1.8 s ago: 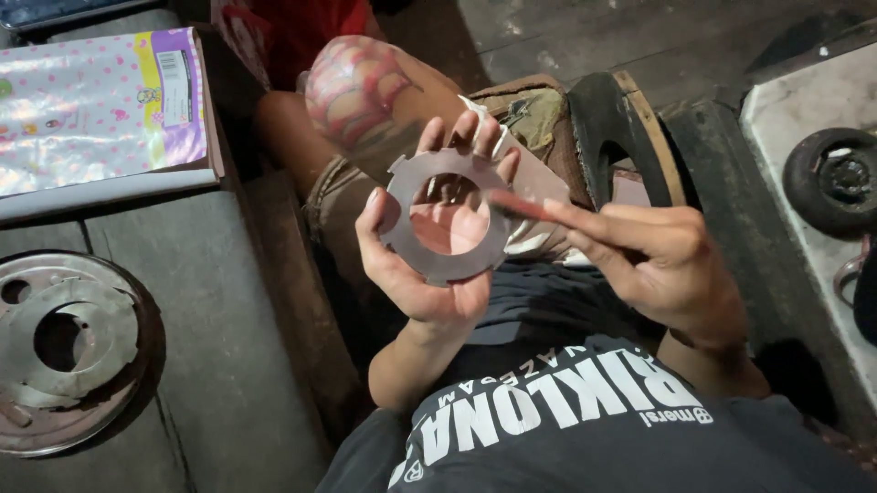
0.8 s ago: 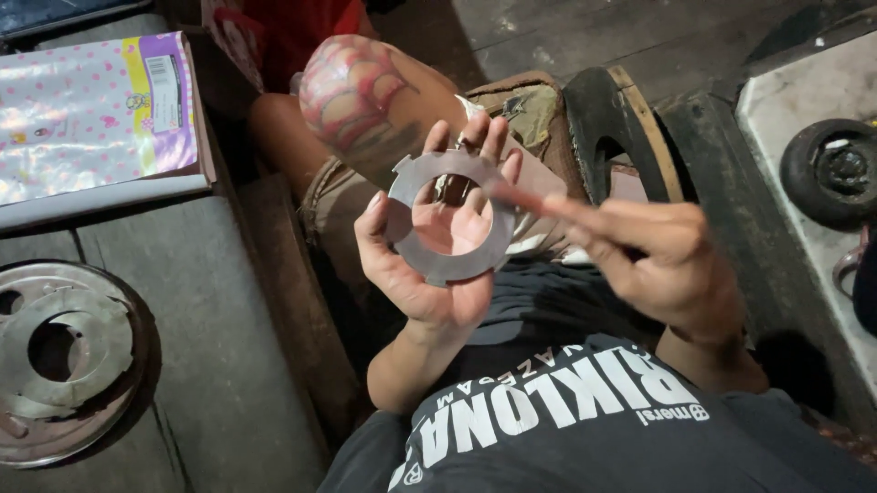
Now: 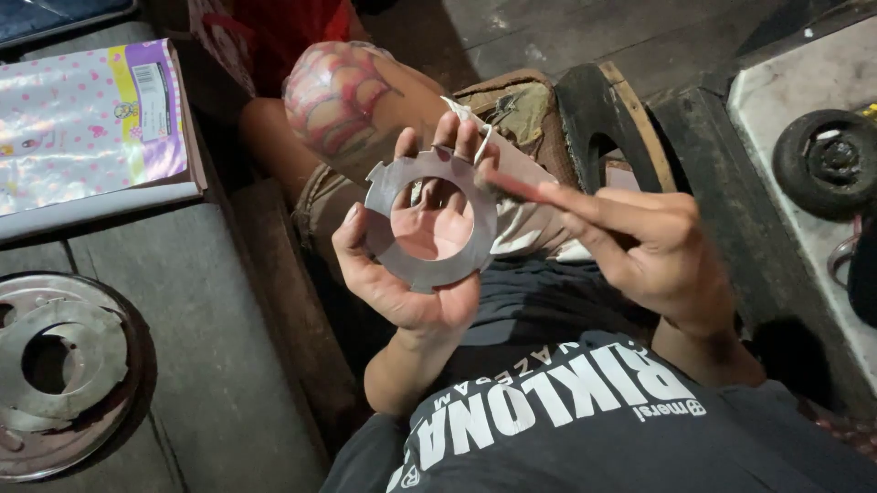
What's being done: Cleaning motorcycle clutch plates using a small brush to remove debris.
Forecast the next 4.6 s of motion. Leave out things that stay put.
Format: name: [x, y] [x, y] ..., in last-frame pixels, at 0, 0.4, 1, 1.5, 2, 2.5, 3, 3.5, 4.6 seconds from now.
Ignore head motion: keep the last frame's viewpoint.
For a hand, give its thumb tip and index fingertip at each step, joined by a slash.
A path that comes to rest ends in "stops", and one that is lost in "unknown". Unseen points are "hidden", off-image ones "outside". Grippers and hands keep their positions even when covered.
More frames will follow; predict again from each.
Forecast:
tabbed steel clutch plate ring: [430, 219] [426, 219] [429, 221] [439, 223] [441, 224] [443, 226] [457, 232] [460, 232] [449, 232]
small red brush: [532, 190] [516, 239] [516, 259] [531, 226] [527, 251] [531, 232] [544, 246] [549, 229] [538, 253]
left hand: [359, 211]/[410, 133] [353, 214]/[403, 135] [357, 215]/[407, 138] [370, 212]/[423, 140] [371, 215]/[425, 140] [374, 215]/[426, 141] [390, 210]/[454, 140] [393, 207]/[451, 144] [380, 217]/[432, 148]
right hand: [563, 226]/[542, 192] [562, 273]/[530, 241] [566, 289]/[534, 265] [574, 263]/[546, 238] [575, 284]/[548, 261] [573, 264]/[539, 238] [596, 275]/[560, 249] [595, 257]/[563, 229] [590, 281]/[553, 255]

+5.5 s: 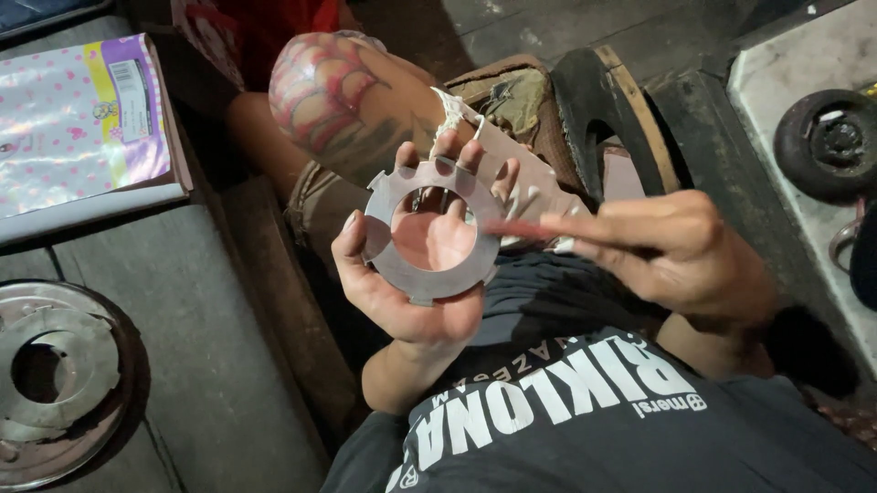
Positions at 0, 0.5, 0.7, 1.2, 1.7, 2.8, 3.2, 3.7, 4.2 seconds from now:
small red brush: [532, 230] [526, 248] [520, 248] [523, 241] [522, 256] [511, 248] [522, 244] [534, 261] [525, 258]
left hand: [360, 219]/[412, 150] [358, 221]/[406, 151] [356, 222]/[402, 152] [352, 223]/[399, 147] [355, 220]/[400, 153] [358, 225]/[402, 156] [361, 222]/[408, 156] [368, 215]/[411, 152] [362, 217]/[442, 127]
right hand: [579, 257]/[549, 230] [574, 273]/[545, 250] [571, 276]/[534, 249] [569, 272]/[539, 246] [572, 285]/[536, 257] [560, 278]/[524, 248] [579, 273]/[544, 245] [594, 291]/[551, 266] [578, 284]/[540, 262]

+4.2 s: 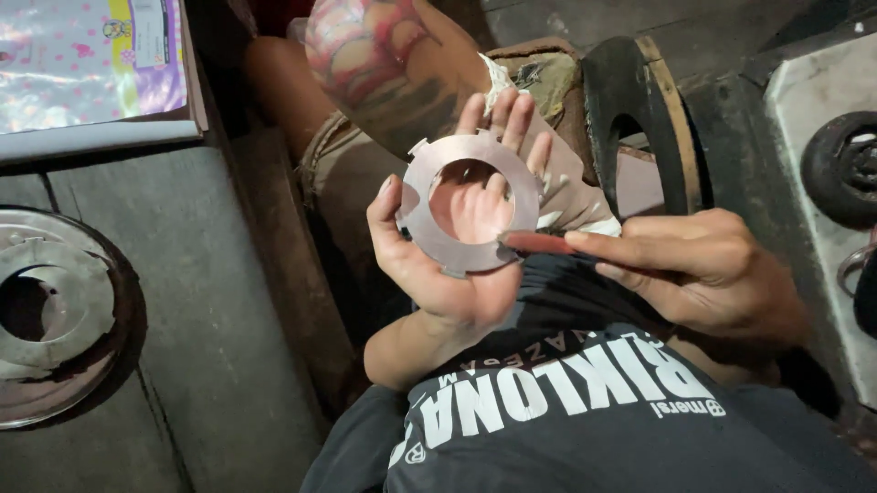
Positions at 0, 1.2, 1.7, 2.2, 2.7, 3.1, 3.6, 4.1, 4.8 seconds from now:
tabbed steel clutch plate ring: [469, 201] [507, 211] [507, 217] [505, 217] [493, 215] stops
small red brush: [555, 244] [532, 162] [528, 194] [528, 206] [518, 215] [505, 221] [502, 227] [501, 231] [509, 204]
left hand: [393, 183]/[479, 98] [461, 151]/[550, 104] [455, 159]/[545, 107] [447, 163]/[538, 102] [434, 167]/[518, 100] [438, 170]/[516, 100] [432, 163]/[520, 93] [426, 168]/[516, 94] [435, 168]/[519, 98]
right hand: [608, 275]/[572, 249] [570, 203]/[545, 168] [573, 236]/[543, 197] [573, 244]/[552, 216] [573, 252]/[542, 222] [555, 257]/[528, 231] [555, 262]/[523, 229] [552, 264]/[519, 236] [554, 238]/[529, 210]

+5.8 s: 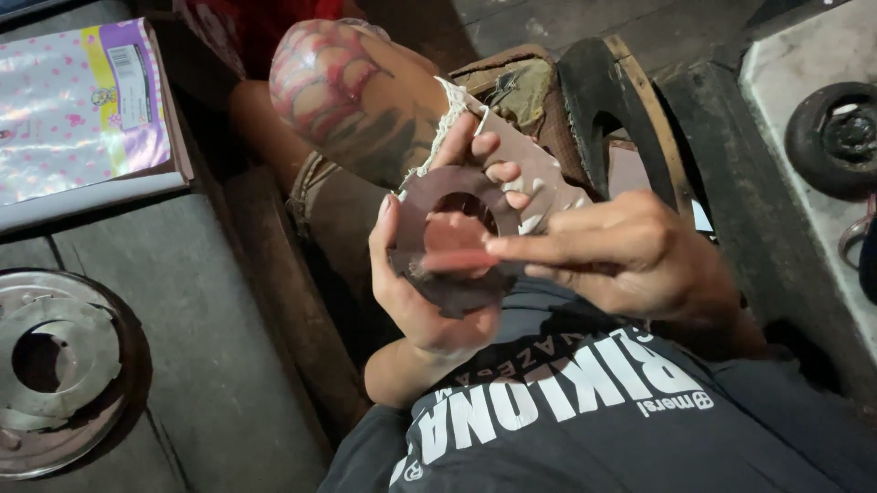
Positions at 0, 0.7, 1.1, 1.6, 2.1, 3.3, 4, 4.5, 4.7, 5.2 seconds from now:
tabbed steel clutch plate ring: [455, 241] [473, 243] [498, 249] [534, 257] [533, 249] [523, 245] stops
small red brush: [477, 257] [474, 241] [516, 252] [554, 233] [551, 218] [538, 222] [543, 219] [541, 215] [542, 220] [542, 225]
left hand: [387, 198]/[469, 120] [401, 203]/[488, 122] [429, 202]/[526, 136] [481, 196]/[581, 151] [485, 192]/[582, 147] [471, 191]/[561, 140] [471, 199]/[563, 146] stops
right hand: [539, 277]/[494, 253] [547, 265]/[497, 238] [590, 268]/[538, 247] [614, 255]/[572, 233] [600, 246]/[572, 223] [585, 252]/[562, 230] [590, 254]/[559, 223] [587, 245]/[559, 219] [592, 250]/[561, 223] [590, 258]/[560, 227]

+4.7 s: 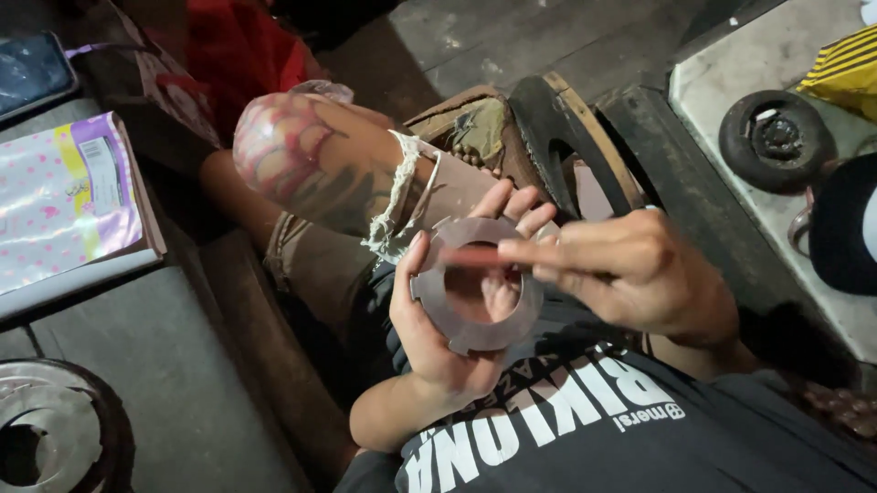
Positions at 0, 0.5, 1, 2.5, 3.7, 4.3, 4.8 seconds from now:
small red brush: [492, 256] [493, 261] [498, 252] [488, 262] [487, 270] [479, 267] [473, 276]
left hand: [423, 238]/[507, 182] [423, 239]/[508, 186] [422, 237]/[506, 181] [431, 235]/[510, 192] [423, 237]/[500, 187] [410, 233]/[491, 182] [406, 230]/[483, 181]
right hand: [542, 280]/[508, 258] [542, 287]/[508, 262] [545, 277]/[514, 257] [541, 285]/[504, 267] [535, 291]/[505, 274] [533, 289]/[495, 267] [524, 299]/[484, 273]

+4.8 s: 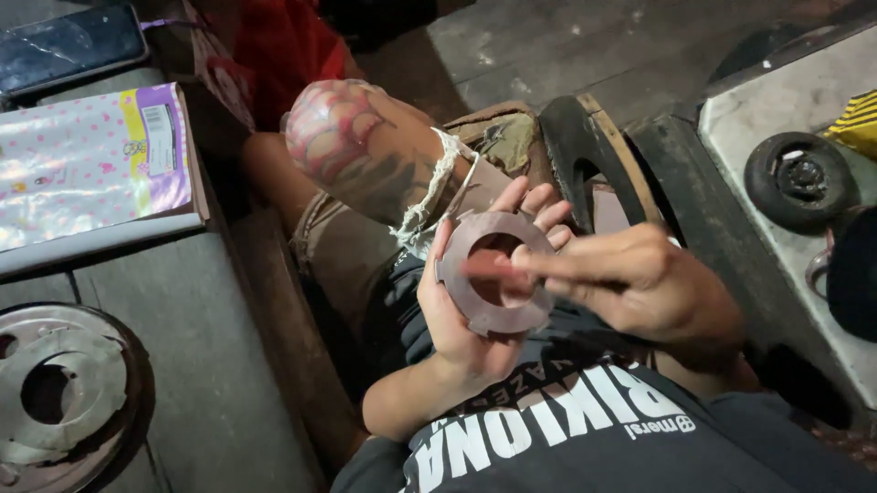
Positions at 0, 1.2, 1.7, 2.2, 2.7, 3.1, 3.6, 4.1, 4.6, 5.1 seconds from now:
tabbed steel clutch plate ring: [499, 273] [499, 275] [491, 275] [496, 275] [489, 279] [486, 288] [486, 283] [493, 285] [505, 269] [511, 271]
small red brush: [508, 268] [513, 234] [510, 248] [516, 239] [508, 249] [495, 306] [502, 300] [516, 254] [503, 274] [505, 295]
left hand: [446, 219]/[526, 178] [452, 225]/[525, 184] [439, 224]/[514, 181] [446, 223]/[520, 180] [438, 227]/[512, 181] [436, 236]/[510, 189] [430, 233]/[506, 184] [428, 226]/[521, 177] [455, 207]/[544, 174] [472, 212]/[554, 182]
right hand: [556, 296]/[520, 266] [558, 268]/[529, 236] [556, 272]/[522, 248] [556, 266]/[528, 239] [552, 279]/[521, 250] [560, 329]/[518, 307] [563, 324]/[513, 292] [568, 283]/[532, 255] [552, 302]/[520, 283] [572, 317]/[527, 295]

